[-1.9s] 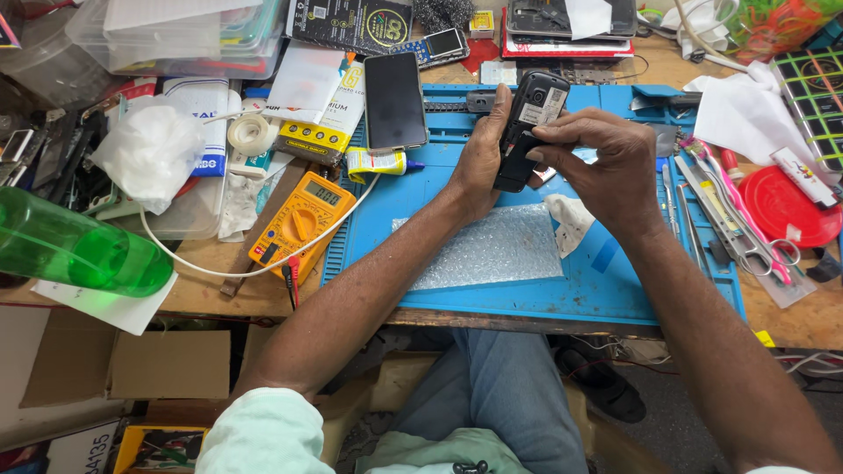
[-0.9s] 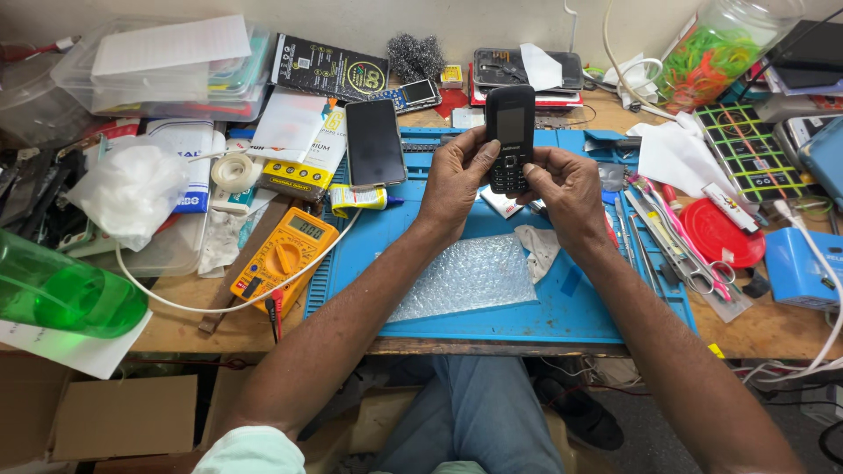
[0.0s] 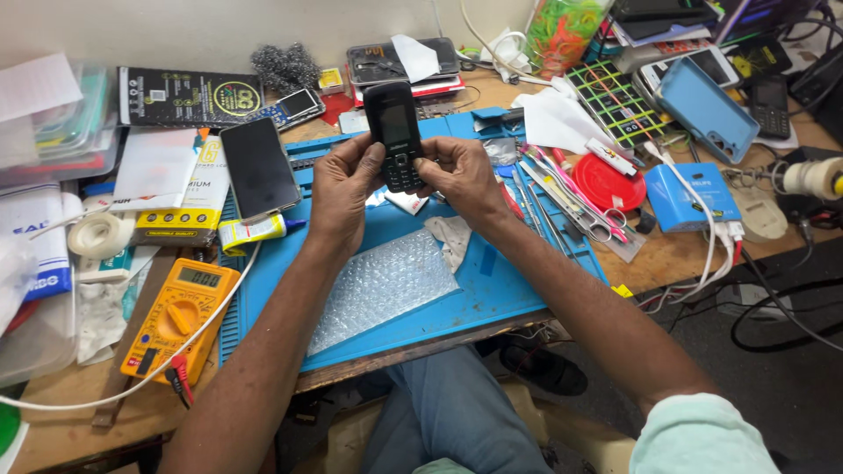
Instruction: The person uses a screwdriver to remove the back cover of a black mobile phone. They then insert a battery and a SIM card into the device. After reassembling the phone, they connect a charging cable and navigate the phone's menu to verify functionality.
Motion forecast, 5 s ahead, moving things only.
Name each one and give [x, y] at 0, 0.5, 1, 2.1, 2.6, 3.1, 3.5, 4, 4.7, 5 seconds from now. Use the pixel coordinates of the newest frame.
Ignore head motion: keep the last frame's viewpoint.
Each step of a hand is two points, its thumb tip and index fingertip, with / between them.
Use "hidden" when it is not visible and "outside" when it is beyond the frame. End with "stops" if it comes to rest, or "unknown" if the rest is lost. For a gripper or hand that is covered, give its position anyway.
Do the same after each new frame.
black keypad mobile phone: [396, 136] [400, 122] [397, 121] [386, 115] [383, 133] [384, 132] [387, 132] [384, 134] [384, 132] [377, 131]
left hand: [380, 146]/[389, 131] [385, 135]/[395, 118] [389, 133]/[399, 124] [378, 127]/[385, 114] [362, 145]/[371, 128] stops
right hand: [417, 161]/[406, 156] [422, 147]/[412, 141] [424, 156]/[414, 140] [410, 146]/[401, 129] [400, 155]/[388, 151] [402, 154]/[390, 151] [404, 156]/[395, 154] [402, 159]/[393, 155] [401, 155]/[391, 153] [402, 148]/[390, 139]

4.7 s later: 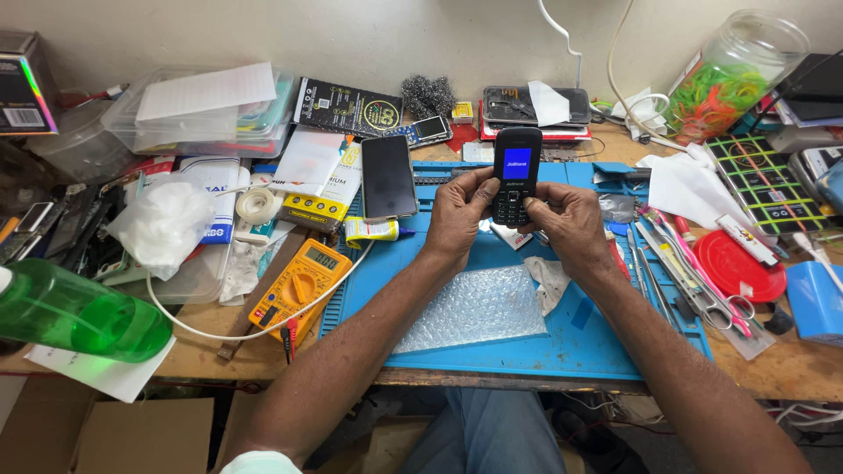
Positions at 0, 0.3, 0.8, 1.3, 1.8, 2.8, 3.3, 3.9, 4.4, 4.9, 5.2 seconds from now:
black keypad mobile phone: [515, 176] [509, 174] [473, 208] [387, 159] [415, 165] [465, 194] [483, 201] [509, 174] [508, 171] [500, 193] [499, 208]
black phone battery: hidden hidden hidden [396, 168] [423, 177] hidden hidden hidden hidden hidden hidden
black phone back cover: hidden hidden hidden hidden [523, 145] [470, 194] [485, 203] [509, 174] [513, 171] hidden hidden
left hand: [497, 182]/[507, 171] [493, 183]/[504, 174] [448, 167]/[488, 185] [335, 142]/[384, 110] [367, 144]/[414, 127] [445, 170]/[471, 146] [464, 175]/[500, 179] [499, 193]/[516, 187] [491, 189]/[510, 170] [478, 167]/[483, 152] [475, 174]/[482, 157]
right hand: [526, 201]/[516, 196] [530, 194]/[519, 184] [504, 176]/[499, 158] [574, 147]/[568, 137] [539, 167]/[533, 153] [462, 236]/[480, 174] [499, 179]/[499, 147] [518, 177]/[512, 157] [494, 208]/[517, 156] [522, 194]/[492, 191] [516, 202]/[488, 199]

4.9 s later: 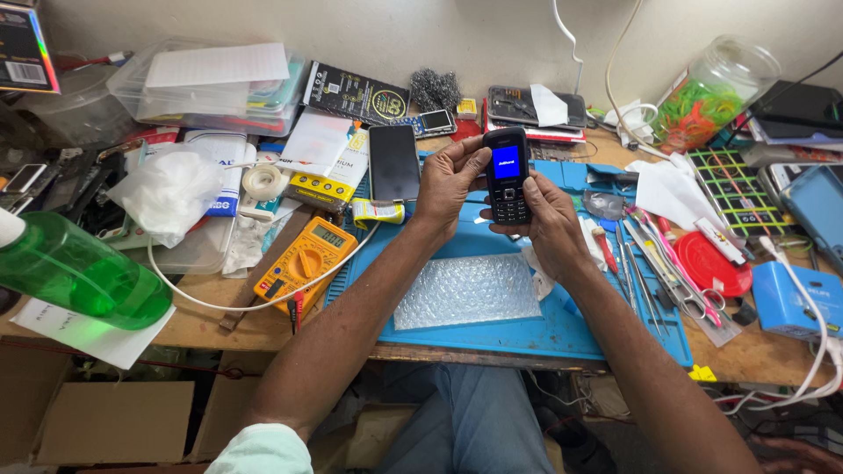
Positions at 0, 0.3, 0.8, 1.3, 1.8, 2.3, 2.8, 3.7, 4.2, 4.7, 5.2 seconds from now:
black keypad mobile phone: [507, 176] [507, 190] [516, 212] [519, 149] [609, 266] outside [644, 350] [504, 425] [481, 422] stops
red charging cable with white plugs: [751, 399] [751, 399] [751, 399] [751, 399] [740, 360] outside outside outside outside outside outside
left hand: [488, 150]/[493, 136] [486, 155]/[493, 140] [503, 157]/[515, 159] [508, 124]/[528, 131] [598, 260]/[612, 264] outside [683, 370]/[662, 343] [497, 423]/[504, 390] [475, 422]/[478, 390] [477, 420]/[479, 388] [461, 444]/[429, 376]
right hand: [530, 178]/[500, 175] [524, 185]/[496, 181] [494, 250]/[546, 190] [826, 361]/[793, 353] [661, 394]/[660, 392] [828, 467]/[798, 449] outside outside outside outside outside

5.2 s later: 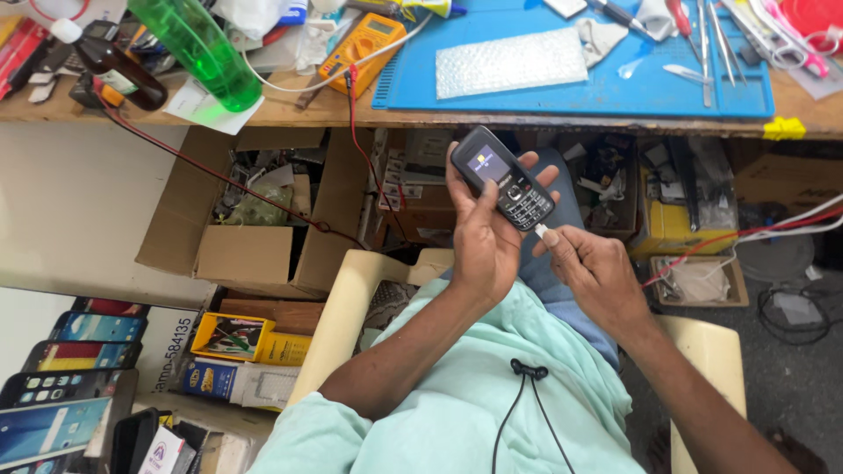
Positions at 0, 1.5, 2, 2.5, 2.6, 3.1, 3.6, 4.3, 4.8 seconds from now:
black keypad mobile phone: [502, 179] [612, 161] [654, 183] [644, 186] [644, 187] [646, 188] [652, 185] [648, 194] [638, 193]
red charging cable with white plugs: [698, 246] [621, 310] [637, 307] stops
left hand: [481, 182]/[460, 142] [603, 157]/[603, 92] [618, 218]/[626, 189] [613, 222]/[618, 193] [611, 223]/[617, 195] [598, 233]/[616, 221] outside [610, 209]/[606, 167] [618, 210]/[624, 189]
right hand: [547, 235]/[538, 257] [618, 208]/[619, 177] [648, 217]/[650, 190] [638, 222]/[639, 196] [639, 223]/[640, 197] [642, 222]/[644, 197] [646, 219]/[650, 194] [645, 225]/[646, 201] [639, 226]/[642, 200]

